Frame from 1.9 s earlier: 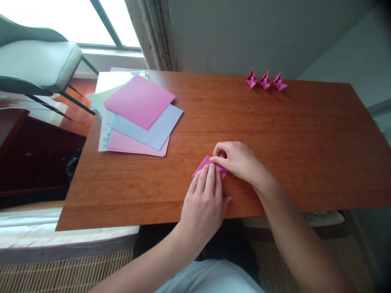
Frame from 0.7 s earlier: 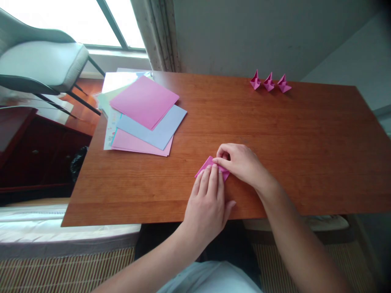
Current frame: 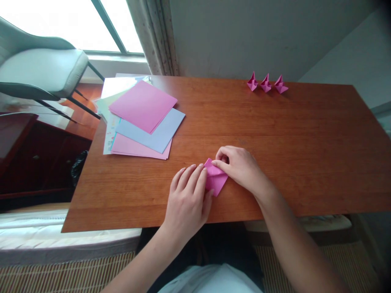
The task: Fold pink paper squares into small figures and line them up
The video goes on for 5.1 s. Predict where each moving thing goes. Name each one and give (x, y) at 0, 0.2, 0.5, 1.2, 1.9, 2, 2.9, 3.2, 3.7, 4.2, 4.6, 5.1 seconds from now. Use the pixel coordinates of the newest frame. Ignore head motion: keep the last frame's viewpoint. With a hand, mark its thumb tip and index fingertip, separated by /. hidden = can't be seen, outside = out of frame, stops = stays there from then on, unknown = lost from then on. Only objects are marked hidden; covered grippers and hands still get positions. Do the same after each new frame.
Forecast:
left hand: (208, 189)/(208, 169) (208, 190)/(210, 171) (209, 192)/(211, 173) (231, 201)/(223, 176) (240, 203)/(224, 174) (241, 203)/(224, 174) (239, 199)/(227, 171) (235, 198)/(223, 172) (211, 205)/(205, 184) (205, 198)/(208, 176) (213, 198)/(213, 177) (210, 198)/(213, 178)
right hand: (213, 161)/(218, 164) (214, 161)/(218, 164) (215, 162)/(218, 164) (215, 161)/(218, 164) (215, 161)/(218, 164) (215, 161)/(219, 163) (222, 157)/(224, 162) (228, 167)/(230, 167) (224, 167)/(228, 169) (225, 167)/(227, 170) (222, 175)/(229, 177) (225, 177)/(224, 175)

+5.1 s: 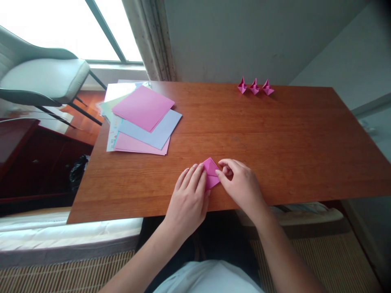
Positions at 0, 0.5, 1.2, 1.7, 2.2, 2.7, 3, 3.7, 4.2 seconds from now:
left hand: (206, 190)/(208, 171) (202, 190)/(208, 171) (192, 177)/(193, 161) (206, 186)/(212, 174) (203, 173)/(203, 170) (201, 169)/(199, 160) (203, 168)/(202, 162) (200, 187)/(209, 174) (202, 178)/(206, 176)
right hand: (219, 171)/(219, 169) (221, 171)/(220, 174) (223, 172)/(222, 174) (224, 172)/(221, 170) (216, 185)/(209, 177) (232, 179)/(218, 170) (223, 182)/(214, 179) (220, 177)/(211, 174) (218, 173)/(212, 175)

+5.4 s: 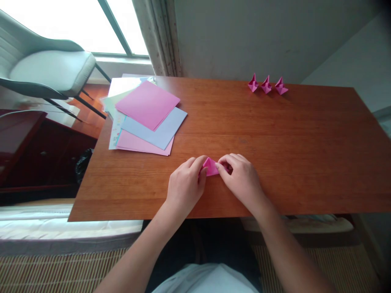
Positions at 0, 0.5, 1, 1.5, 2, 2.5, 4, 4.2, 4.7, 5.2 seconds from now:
left hand: (203, 168)/(207, 159) (202, 168)/(206, 160) (202, 169)/(207, 161) (201, 169)/(207, 163) (202, 168)/(208, 163) (204, 167)/(208, 165) (217, 190)/(219, 167) stops

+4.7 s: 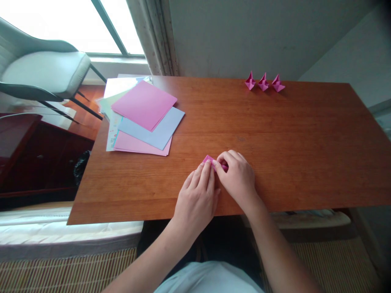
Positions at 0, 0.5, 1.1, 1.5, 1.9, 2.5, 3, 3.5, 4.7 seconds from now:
left hand: (216, 188)/(216, 167) (215, 188)/(216, 166) (216, 189)/(216, 166) (217, 188)/(217, 166) (219, 190)/(216, 167) (222, 192)/(215, 167) (225, 208)/(217, 170) (203, 208)/(199, 175) (207, 173)/(212, 163)
right hand: (214, 161)/(219, 167) (214, 160)/(219, 166) (214, 161)/(218, 166) (216, 163)/(218, 166) (220, 166)/(218, 164) (232, 166)/(221, 165) (220, 164)/(220, 167) stops

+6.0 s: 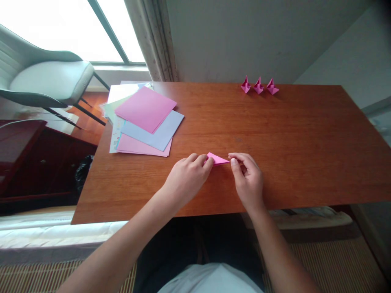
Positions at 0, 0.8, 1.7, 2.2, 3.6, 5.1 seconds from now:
folded pink origami paper: (213, 160) (209, 164) (212, 174) (208, 184) (214, 181) (214, 177)
left hand: (204, 170)/(211, 163) (207, 174)/(214, 160) (211, 182)/(214, 170) (213, 185)/(216, 178) (203, 183)/(214, 170) (220, 187)/(210, 172)
right hand: (234, 160)/(228, 158) (217, 174)/(212, 158) (222, 169)/(223, 163) (215, 176)/(218, 174) (218, 178)/(212, 169) (218, 179)/(216, 179)

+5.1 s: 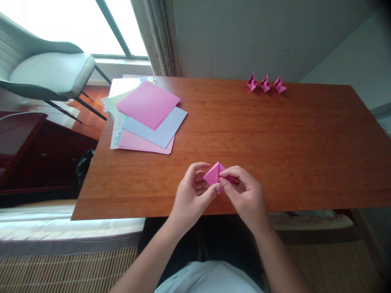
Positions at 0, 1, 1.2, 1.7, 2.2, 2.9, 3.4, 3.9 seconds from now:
folded pink origami paper: (218, 177) (222, 186) (221, 185) (223, 183) (218, 176) (222, 182) (220, 190) (223, 181)
left hand: (223, 187)/(213, 171) (223, 183)/(224, 192) (222, 183)/(223, 194) (219, 177)/(220, 187) (224, 182)/(219, 186) (225, 192)/(225, 195) (223, 191)/(219, 205) (217, 179)/(221, 183)
right hand: (221, 179)/(219, 179) (221, 176)/(220, 178) (220, 174)/(218, 176) (223, 170)/(221, 174) (223, 175)/(222, 181) (221, 178)/(220, 183) (219, 179)/(219, 185) (226, 175)/(223, 178)

